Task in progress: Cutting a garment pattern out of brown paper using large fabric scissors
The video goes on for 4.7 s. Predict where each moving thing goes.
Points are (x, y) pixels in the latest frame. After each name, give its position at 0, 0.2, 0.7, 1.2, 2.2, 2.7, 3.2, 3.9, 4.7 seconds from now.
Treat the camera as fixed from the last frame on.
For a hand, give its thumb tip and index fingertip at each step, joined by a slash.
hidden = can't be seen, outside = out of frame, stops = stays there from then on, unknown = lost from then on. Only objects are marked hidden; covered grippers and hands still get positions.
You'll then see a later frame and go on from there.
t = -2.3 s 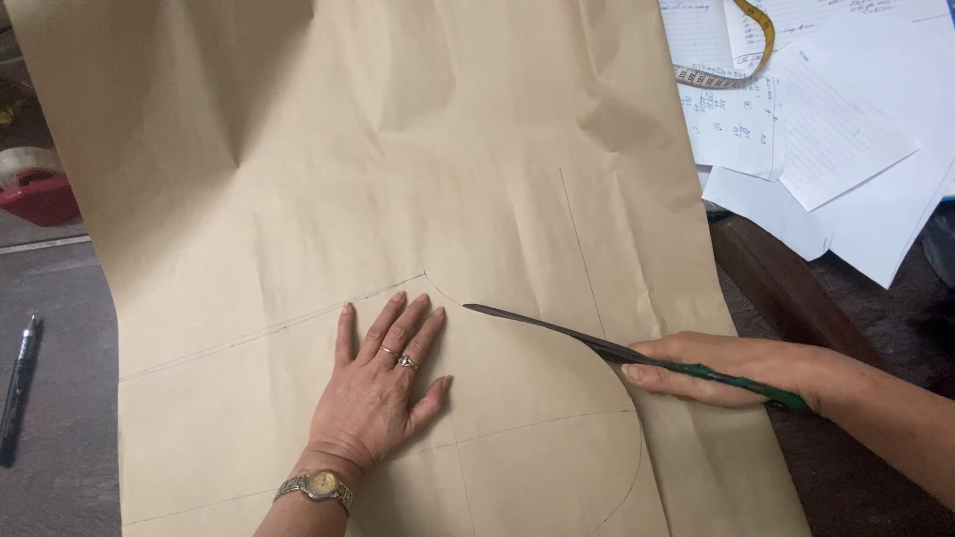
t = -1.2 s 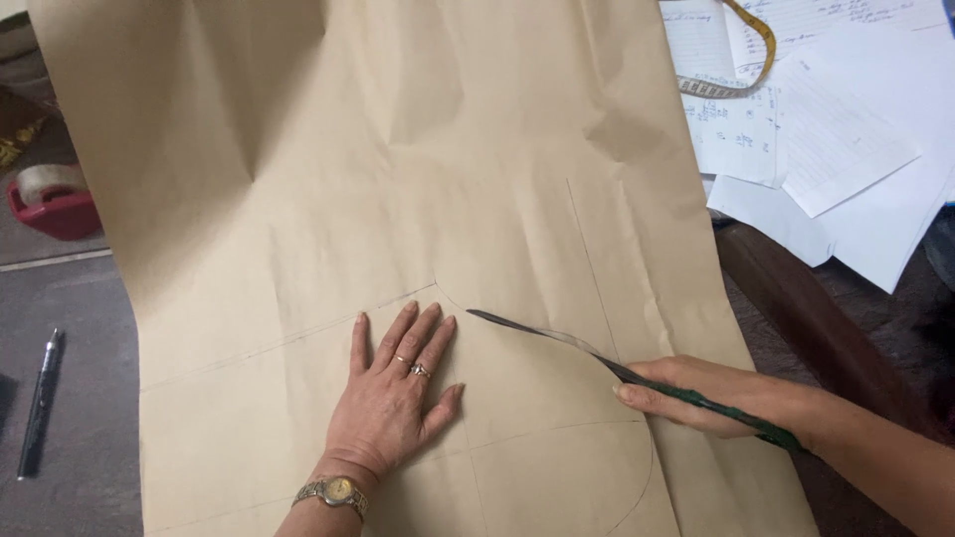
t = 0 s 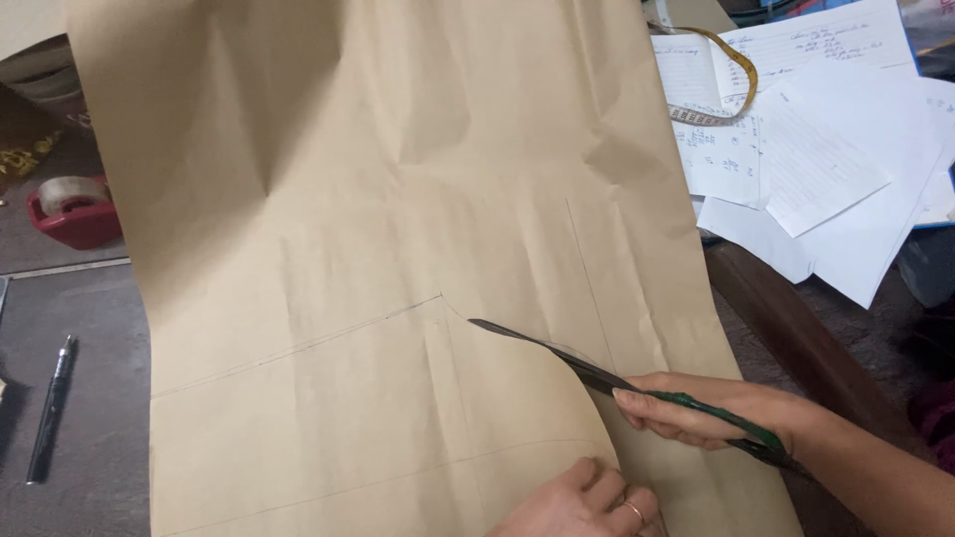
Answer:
large green-handled fabric scissors: (624, 388) (616, 384) (620, 393) (614, 394) (610, 406) (611, 415) (597, 418) (610, 433) (572, 423)
brown paper pattern piece: (410, 447) (406, 447) (391, 453) stops
left hand: (639, 515)/(639, 523) (634, 531)/(638, 525) (413, 358)/(421, 308) (409, 361)/(428, 314) (412, 358)/(431, 311) (411, 358)/(429, 311) stops
right hand: (616, 396)/(657, 424) (605, 395)/(646, 421) (611, 408)/(597, 433) (607, 411)/(594, 429) (599, 413)/(576, 442) (593, 421)/(576, 449) (583, 424)/(573, 456) (575, 429)/(557, 448) (549, 418)/(525, 441)

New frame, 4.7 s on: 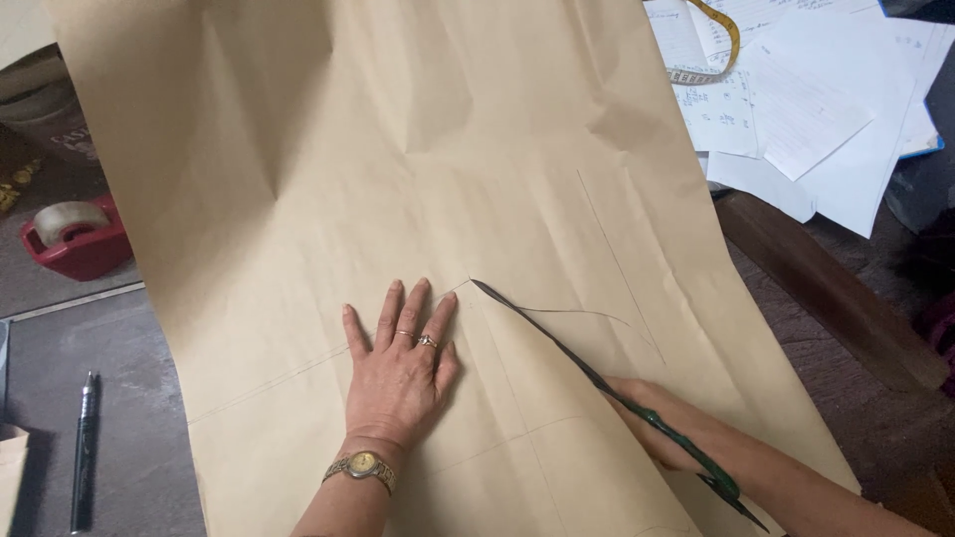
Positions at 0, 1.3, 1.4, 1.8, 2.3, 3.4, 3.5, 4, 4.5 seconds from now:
large green-handled fabric scissors: (612, 392) (625, 410) (656, 409) (631, 317) (606, 255) (590, 222) stops
left hand: (447, 349)/(450, 298) (449, 350)/(448, 297) (450, 351)/(448, 300) (444, 371)/(443, 345) (510, 409)/(462, 358) (519, 405)/(465, 357) stops
right hand: (590, 390)/(568, 416) (587, 398)/(606, 418) (606, 406)/(612, 413) (626, 312)/(670, 341) (604, 243)/(629, 283) (606, 226)/(579, 237) stops

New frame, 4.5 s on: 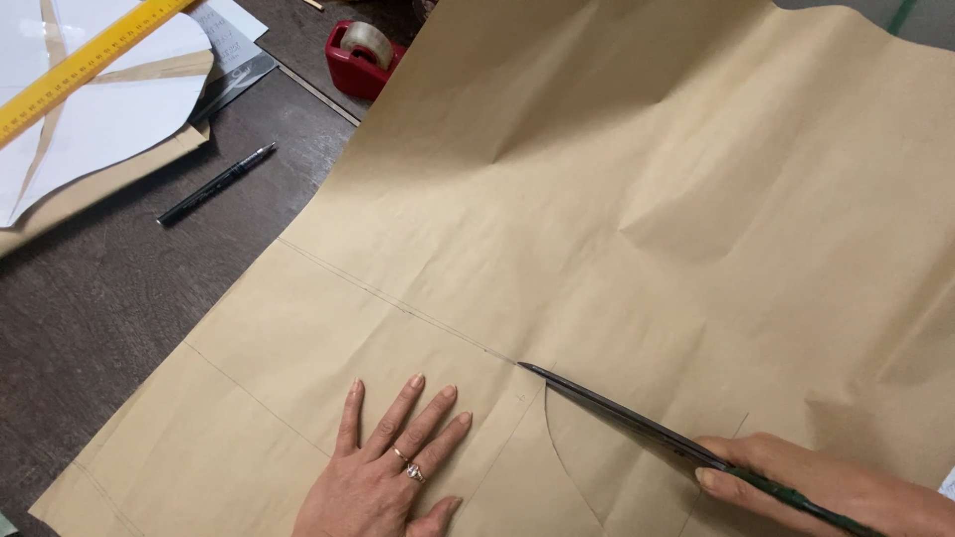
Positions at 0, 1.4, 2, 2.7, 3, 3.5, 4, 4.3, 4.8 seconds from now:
large green-handled fabric scissors: (698, 452) (661, 439) (639, 428) (617, 418) (616, 419) (594, 406) (589, 400) (563, 400) (563, 389)
left hand: (459, 499)/(469, 415) (463, 502)/(461, 409) (467, 503)/(456, 404) (471, 504)/(452, 400) (471, 503)/(451, 399) (472, 502)/(448, 398) (378, 405)/(352, 326) stops
right hand: (704, 476)/(670, 452) (654, 458)/(628, 457) (614, 443)/(624, 476) (592, 430)/(622, 461) (591, 432)/(627, 459) (563, 415)/(598, 442) (567, 414)/(607, 439) (543, 412)/(583, 443) (542, 404)/(581, 429)

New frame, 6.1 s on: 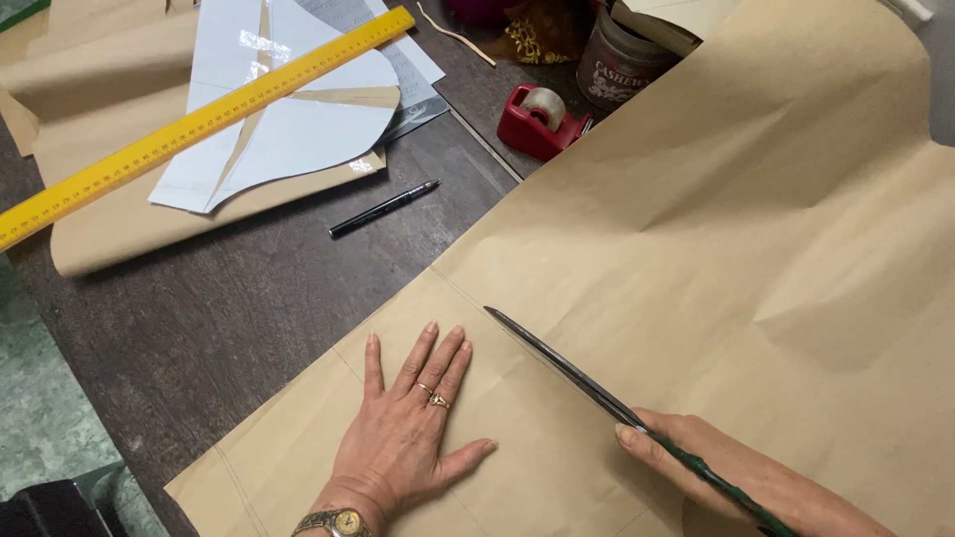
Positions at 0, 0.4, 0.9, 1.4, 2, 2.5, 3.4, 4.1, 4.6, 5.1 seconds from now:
large green-handled fabric scissors: (639, 425) (622, 413) (616, 408) (599, 395) (585, 387) (584, 383) (759, 457) outside outside outside
brown paper pattern piece: (440, 477) (440, 477) (440, 477) (440, 477) (440, 477) (440, 477) (440, 477) (440, 477) (499, 518) (501, 520)
left hand: (494, 445)/(469, 343) (496, 445)/(470, 343) (497, 444)/(465, 341) (497, 443)/(460, 338) (498, 443)/(460, 339) (500, 440)/(461, 337) (500, 433)/(467, 339) (465, 416)/(442, 330) (353, 327)/(355, 304) (358, 345)/(354, 354)
right hand: (616, 431)/(657, 462) (603, 422)/(636, 454) (593, 412)/(632, 442) (573, 394)/(604, 427) (555, 383)/(584, 420) (552, 379)/(574, 417) (715, 485)/(746, 477) outside outside outside

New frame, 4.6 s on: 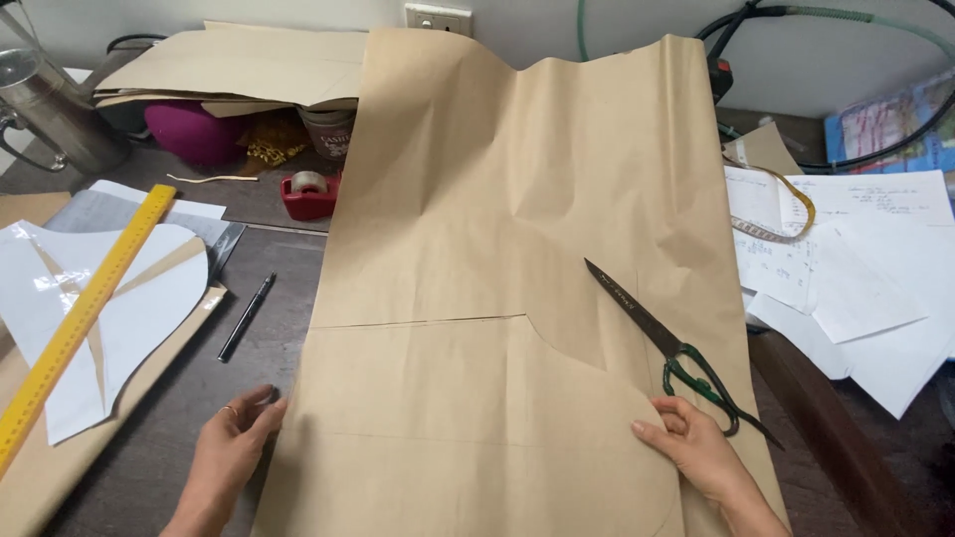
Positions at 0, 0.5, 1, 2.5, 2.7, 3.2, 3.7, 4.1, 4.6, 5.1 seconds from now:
brown paper pattern piece: (477, 440) (488, 446) (484, 436) (427, 393) (418, 388) (380, 414) (369, 425) (354, 420) (355, 428) (373, 459)
left hand: (284, 400)/(276, 393) (300, 418)/(303, 428) (307, 406)/(305, 425) (442, 318)/(444, 319) (425, 315)/(432, 316) (427, 419)/(453, 388) (441, 463)/(461, 447) (410, 477)/(428, 449) (436, 469)/(457, 456) (450, 512)/(471, 492)
right hand: (635, 425)/(639, 409) (650, 431)/(665, 452) (662, 422)/(694, 448) (597, 386)/(592, 374) (607, 391)/(607, 370) (624, 382)/(601, 395) (593, 378)/(594, 403) (595, 375)/(602, 412) (592, 372)/(598, 403) (582, 397)/(596, 424)

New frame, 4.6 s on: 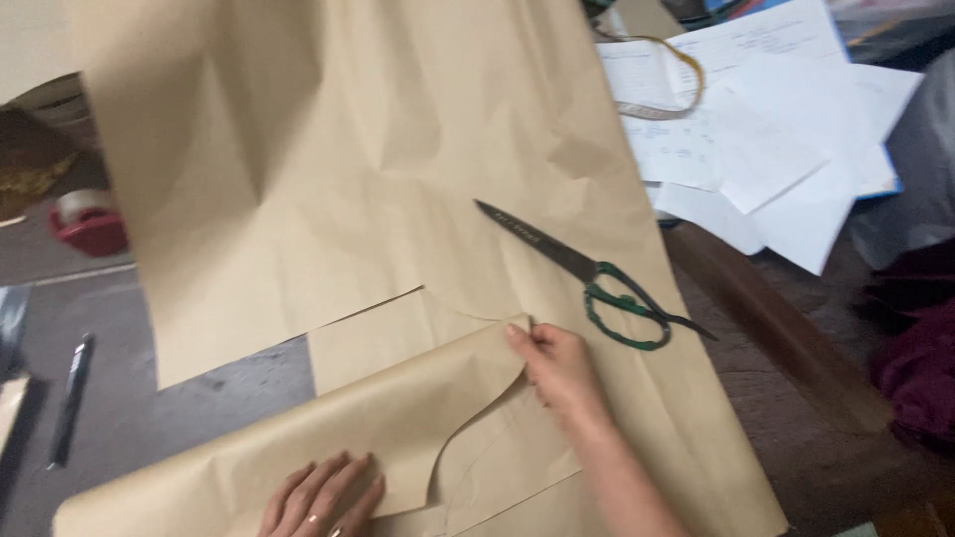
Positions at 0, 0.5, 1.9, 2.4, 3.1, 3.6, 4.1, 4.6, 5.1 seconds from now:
brown paper pattern piece: (291, 455) (303, 490) (307, 498) (310, 497) (302, 483) (290, 488) stops
left hand: (360, 499)/(382, 473) outside/(405, 511) outside/(410, 528) outside/(413, 524) (399, 516)/(419, 492) (399, 488)/(426, 439) (399, 492)/(439, 442) stops
right hand: (510, 328)/(524, 358) (505, 359)/(527, 382) (505, 379)/(541, 400) (513, 376)/(539, 390) (447, 477)/(442, 427) (472, 414)/(476, 358) (521, 371)/(501, 353) (524, 358)/(503, 351) (537, 341)/(510, 345)

